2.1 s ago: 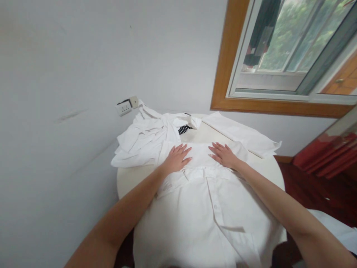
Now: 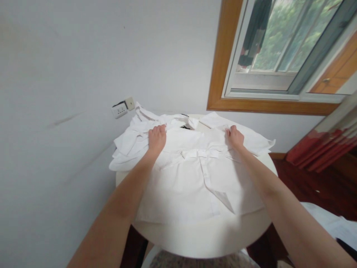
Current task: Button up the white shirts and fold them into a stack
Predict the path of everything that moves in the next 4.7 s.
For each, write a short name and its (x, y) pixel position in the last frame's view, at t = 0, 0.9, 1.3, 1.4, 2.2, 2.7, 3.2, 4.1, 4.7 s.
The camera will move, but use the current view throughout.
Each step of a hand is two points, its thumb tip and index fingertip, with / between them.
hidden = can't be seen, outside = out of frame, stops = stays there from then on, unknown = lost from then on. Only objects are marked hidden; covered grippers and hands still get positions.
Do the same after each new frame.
white button-up shirt: (200, 173) (204, 169) (206, 170) (205, 171) (203, 173) (204, 168) (207, 155) (198, 144) (203, 146)
left hand: (165, 132)/(164, 127) (194, 171)/(198, 162) (198, 190)/(204, 177) (196, 194)/(202, 179) (177, 215)/(186, 208) (152, 198)/(164, 191) (151, 146)/(150, 148) (163, 132)/(161, 124) (191, 148)/(192, 143)
right hand: (229, 130)/(232, 129) (209, 196)/(200, 179) (214, 211)/(201, 193) (214, 214)/(201, 195) (234, 217)/(221, 203) (258, 204)/(237, 190) (269, 163)/(268, 162) (236, 134)/(237, 130) (218, 134)/(218, 128)

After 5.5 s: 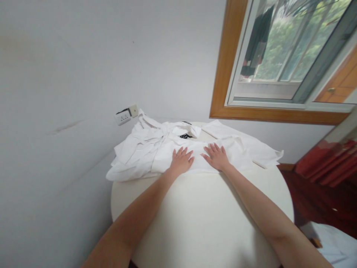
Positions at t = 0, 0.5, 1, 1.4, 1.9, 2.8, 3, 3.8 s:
white button-up shirt: (200, 156) (204, 172) (202, 172) (200, 172) (200, 168) (204, 164) (206, 167) (204, 169)
left hand: (193, 157)/(192, 151) (195, 172)/(195, 163) (180, 155)/(179, 152) (179, 154)/(177, 153) (181, 150)/(179, 150) (198, 173)/(198, 163) (194, 173)/(193, 163) (179, 169)/(180, 158)
right hand: (202, 155)/(205, 148) (209, 172)/(211, 163) (217, 155)/(219, 155) (218, 153)/(221, 154) (217, 151)/(220, 151) (204, 177)/(204, 164) (218, 173)/(217, 163) (232, 167)/(232, 158)

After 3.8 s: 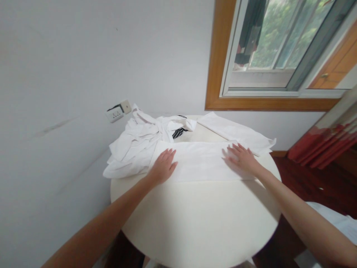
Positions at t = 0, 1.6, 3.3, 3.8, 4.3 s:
white button-up shirt: (201, 162) (203, 161) hidden (236, 133) hidden
left hand: (176, 162)/(177, 153) (164, 154)/(157, 159) unknown
right hand: (228, 158)/(227, 149) (241, 154)/(247, 156) unknown

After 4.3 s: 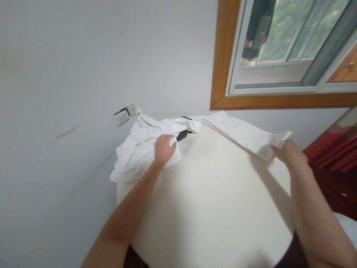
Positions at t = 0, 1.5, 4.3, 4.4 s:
white collared button-up shirt: (145, 149) (172, 164) (191, 185) (189, 186)
left hand: (176, 144)/(175, 137) (206, 169)/(203, 170) (179, 147)/(177, 142) (177, 148)/(176, 139)

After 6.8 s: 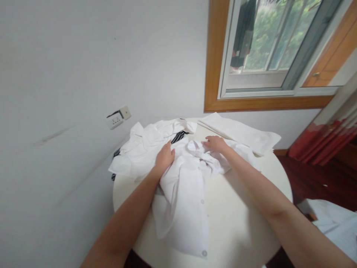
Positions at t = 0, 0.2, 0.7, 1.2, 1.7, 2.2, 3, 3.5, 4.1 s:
white collared button-up shirt: (192, 182) (193, 183) (194, 186) (194, 183) (194, 185) (194, 184) (193, 174) stops
left hand: (174, 149)/(172, 141) (174, 152)/(175, 145) (180, 154)/(185, 151) (180, 144)/(183, 145) (189, 151)/(187, 153) (193, 153)/(188, 145) (191, 136)/(190, 133) (187, 141)/(186, 135) (191, 161)/(194, 156)
right hand: (204, 143)/(205, 140) (204, 151)/(206, 146) (213, 152)/(210, 149) (217, 149)/(214, 147) (213, 151)/(213, 148) (215, 143)/(216, 148) (212, 131)/(215, 134) (211, 137)/(211, 134) (220, 164)/(214, 159)

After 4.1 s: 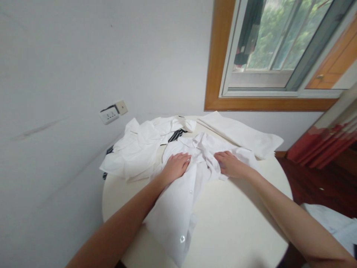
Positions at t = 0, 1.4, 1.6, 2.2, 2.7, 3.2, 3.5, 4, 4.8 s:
white collared button-up shirt: (189, 179) (185, 177) (184, 177) (187, 172) (188, 157) (194, 160) (197, 166) stops
left hand: (188, 162)/(192, 157) (161, 154)/(156, 159) (162, 162)/(159, 165) (155, 152)/(154, 153) (131, 140)/(130, 135) (179, 158)/(175, 160) (184, 165)/(178, 173) (181, 161)/(183, 160) (186, 163)/(188, 165)
right hand: (218, 167)/(212, 160) (208, 160)/(206, 159) (198, 172)/(196, 159) (204, 173)/(201, 174) (215, 163)/(213, 163) (214, 166)/(205, 165) (212, 168)/(210, 167) (202, 170)/(196, 165) (203, 170)/(196, 168)

